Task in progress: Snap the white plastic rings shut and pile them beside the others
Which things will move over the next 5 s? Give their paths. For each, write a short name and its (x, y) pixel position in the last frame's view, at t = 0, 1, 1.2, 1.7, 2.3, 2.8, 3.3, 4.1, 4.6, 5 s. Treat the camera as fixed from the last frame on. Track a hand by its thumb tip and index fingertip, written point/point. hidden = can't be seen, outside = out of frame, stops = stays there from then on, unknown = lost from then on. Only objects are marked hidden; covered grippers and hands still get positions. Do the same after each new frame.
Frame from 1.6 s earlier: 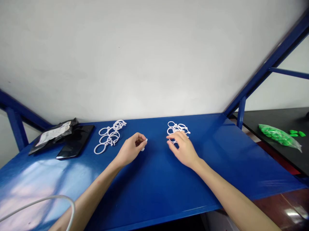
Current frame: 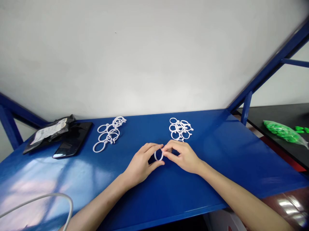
white plastic snap ring: (158, 155) (176, 132) (176, 132) hidden hidden hidden hidden hidden hidden hidden
white plastic snap ring: hidden hidden hidden (153, 146) (154, 150) (155, 153) (156, 155) (173, 133) (164, 134) (164, 134)
white plastic snap ring: hidden hidden hidden (114, 137) (114, 137) (114, 137) (114, 137) (138, 140) (155, 152) (156, 151)
left hand: (163, 160)/(164, 148) (118, 134)/(115, 136) (120, 134)/(117, 137) (157, 154)/(153, 153) (157, 153)/(157, 142) (159, 159)/(157, 146) (159, 160)/(157, 147) (137, 145)/(139, 146) (158, 154)/(155, 159) (158, 157)/(160, 157)
right hand: (164, 153)/(163, 154) (182, 129)/(182, 130) (179, 131)/(178, 130) (157, 160)/(156, 152) (162, 153)/(161, 152) (162, 153)/(157, 151) (163, 152)/(158, 152) (176, 133)/(174, 129) (160, 153)/(159, 153) (161, 154)/(157, 152)

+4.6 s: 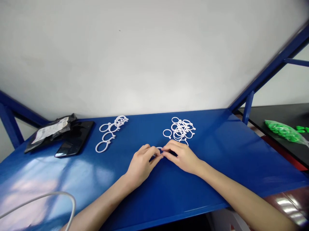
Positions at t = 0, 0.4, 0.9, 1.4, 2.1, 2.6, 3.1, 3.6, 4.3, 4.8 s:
white plastic snap ring: (159, 151) (159, 150) (159, 156) (160, 160) (177, 133) hidden hidden hidden hidden hidden
white plastic snap ring: hidden hidden hidden hidden hidden (149, 137) (158, 150) (158, 144) (175, 146) (165, 145)
left hand: (161, 154)/(158, 158) (161, 156)/(163, 156) (163, 163)/(162, 150) (165, 166)/(163, 153) (118, 131)/(116, 132) (148, 143)/(148, 145) (161, 156)/(161, 158) (155, 149)/(156, 148) (132, 133)/(134, 131) (149, 142)/(150, 139)
right hand: (163, 153)/(162, 153) (165, 153)/(160, 151) (165, 155)/(160, 154) (164, 155)/(165, 160) (179, 132)/(178, 133) (168, 147)/(164, 140) (165, 154)/(163, 153) (167, 148)/(167, 150) (171, 141)/(170, 143) (165, 149)/(164, 149)

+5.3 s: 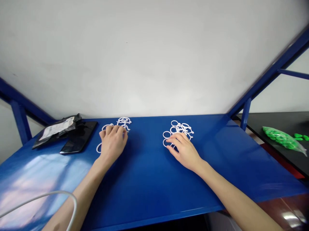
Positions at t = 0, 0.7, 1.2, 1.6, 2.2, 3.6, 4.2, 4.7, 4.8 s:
white plastic snap ring: hidden (161, 161) (160, 158) (158, 158) (162, 147) hidden hidden hidden hidden
white plastic snap ring: hidden hidden hidden hidden hidden (153, 139) (157, 157) (156, 156) (160, 149)
left hand: (127, 132)/(126, 133) (156, 156)/(159, 164) (159, 166)/(166, 151) (160, 161)/(163, 150) (150, 147)/(150, 134) (150, 142)/(150, 145) (156, 145)/(157, 153) (149, 142)/(151, 143) (137, 135)/(138, 132)
right hand: (169, 146)/(166, 143) (161, 163)/(161, 161) (162, 161)/(164, 160) (163, 160)/(157, 157) (169, 148)/(163, 148) (167, 149)/(163, 143) (165, 158)/(158, 156) (164, 157)/(159, 156) (168, 150)/(163, 149)

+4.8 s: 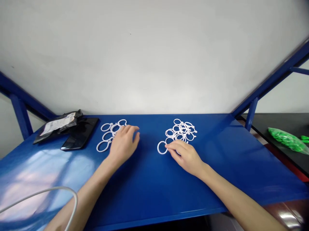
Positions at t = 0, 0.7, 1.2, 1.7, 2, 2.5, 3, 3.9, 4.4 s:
white plastic snap ring: hidden (130, 128) (160, 154) (161, 153) (160, 155) (161, 150) (177, 136) hidden hidden
white plastic snap ring: hidden hidden (118, 129) (118, 129) (118, 129) (118, 129) (131, 135) (162, 149) (161, 152)
left hand: (138, 133)/(139, 130) (134, 130)/(131, 132) (159, 146)/(159, 148) (164, 160)/(166, 147) (163, 158)/(165, 149) (157, 151)/(157, 139) (125, 130)/(124, 133) (161, 157)/(164, 159) (124, 129)/(125, 123)
right hand: (170, 149)/(165, 148) (177, 137)/(175, 136) (161, 159)/(158, 153) (166, 154)/(164, 153) (166, 156)/(161, 153) (168, 152)/(163, 151) (181, 134)/(179, 134) (169, 149)/(164, 146) (168, 151)/(163, 150)

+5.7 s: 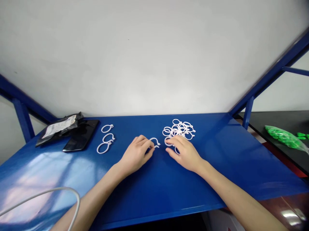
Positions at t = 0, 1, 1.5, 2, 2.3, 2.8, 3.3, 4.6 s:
white plastic snap ring: (154, 142) (160, 152) (174, 132) hidden hidden hidden hidden hidden
white plastic snap ring: (107, 128) (107, 128) (108, 128) (127, 125) (156, 155) (157, 157) (162, 148) (169, 142)
white plastic snap ring: (108, 138) (108, 138) (108, 138) (108, 138) (108, 138) (108, 138) hidden (139, 137)
left hand: (153, 147)/(153, 150) (162, 158)/(160, 160) (114, 126)/(110, 127) (119, 126)/(120, 128) (154, 144)/(156, 150) (156, 145)/(158, 152) (122, 133)/(116, 133) (137, 140)/(138, 143)
right hand: (167, 148)/(165, 144) (166, 152)/(163, 154) (180, 132)/(179, 130) (179, 133)/(178, 128) (164, 156)/(159, 151) (164, 156)/(158, 154) (170, 147)/(165, 146) (181, 132)/(180, 130)

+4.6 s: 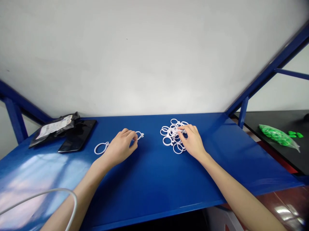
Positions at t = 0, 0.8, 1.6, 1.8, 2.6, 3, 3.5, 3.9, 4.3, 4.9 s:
white plastic snap ring: (138, 136) (155, 157) (160, 149) (160, 149) (166, 139) hidden hidden hidden hidden hidden
white plastic snap ring: (101, 148) (101, 148) (101, 148) (107, 146) (128, 137) (134, 138) (154, 153) (161, 152) (160, 152) (159, 153)
left hand: (136, 140)/(136, 142) (154, 150)/(157, 151) (134, 138)/(130, 136) (115, 134)/(106, 135) (130, 139)/(129, 137) (134, 140)/(132, 143) (153, 146)/(153, 149) (156, 153)/(159, 154) stops
right hand: (179, 131)/(178, 130) (163, 157)/(159, 154) (167, 149)/(163, 148) (167, 149)/(163, 149) (172, 140)/(168, 138) (178, 132)/(176, 131) (162, 155)/(161, 151) (161, 151)/(159, 148) (161, 153)/(159, 156) (161, 155)/(161, 157)

